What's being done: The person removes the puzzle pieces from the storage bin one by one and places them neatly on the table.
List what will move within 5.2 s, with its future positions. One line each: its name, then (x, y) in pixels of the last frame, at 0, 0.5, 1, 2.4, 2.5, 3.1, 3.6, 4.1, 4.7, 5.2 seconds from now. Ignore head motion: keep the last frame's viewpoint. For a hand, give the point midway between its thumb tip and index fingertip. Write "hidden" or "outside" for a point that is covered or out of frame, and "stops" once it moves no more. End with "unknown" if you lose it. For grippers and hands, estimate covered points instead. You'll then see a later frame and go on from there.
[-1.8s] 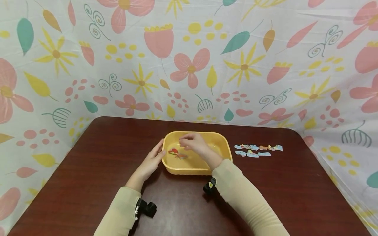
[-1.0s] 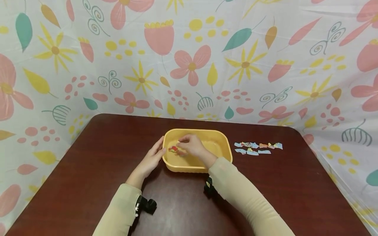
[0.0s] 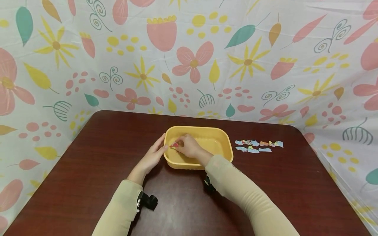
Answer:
red and yellow puzzle piece: (175, 145) (177, 144) (183, 140) (218, 135) (220, 135) (241, 137) (256, 139) (269, 141) (280, 144) (277, 149)
right hand: (181, 146) (184, 143) (191, 138) (225, 131) (228, 131) (249, 133) (264, 136) (279, 138) (288, 142) (285, 146)

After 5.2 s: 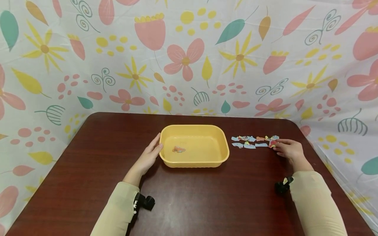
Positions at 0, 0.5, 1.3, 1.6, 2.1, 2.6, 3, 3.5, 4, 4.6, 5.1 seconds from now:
right hand: (281, 141) (279, 143) (283, 140) (283, 136) (269, 130) (252, 127) (240, 128) (227, 128) (214, 130) (201, 135) (191, 138)

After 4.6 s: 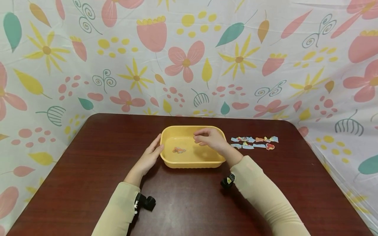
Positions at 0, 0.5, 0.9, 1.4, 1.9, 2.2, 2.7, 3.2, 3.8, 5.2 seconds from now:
orange puzzle piece: (179, 150) (179, 150) (179, 150) (179, 150) (178, 150) (177, 151) (178, 147) (180, 143) (186, 141) (205, 137)
right hand: (201, 136) (191, 139) (188, 142) (186, 146) (184, 151) (184, 151) (185, 149) (187, 145) (193, 141) (213, 134)

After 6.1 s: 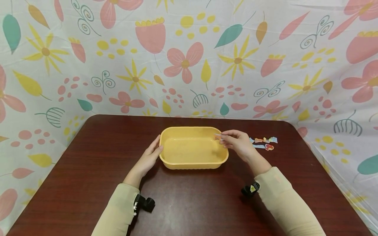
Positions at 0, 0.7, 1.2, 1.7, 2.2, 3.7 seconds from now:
orange puzzle piece: (219, 138) (235, 138) (244, 140) (255, 140) (268, 142) (278, 147)
right hand: (228, 135) (244, 136) (254, 138) (265, 138) (281, 139) (290, 145)

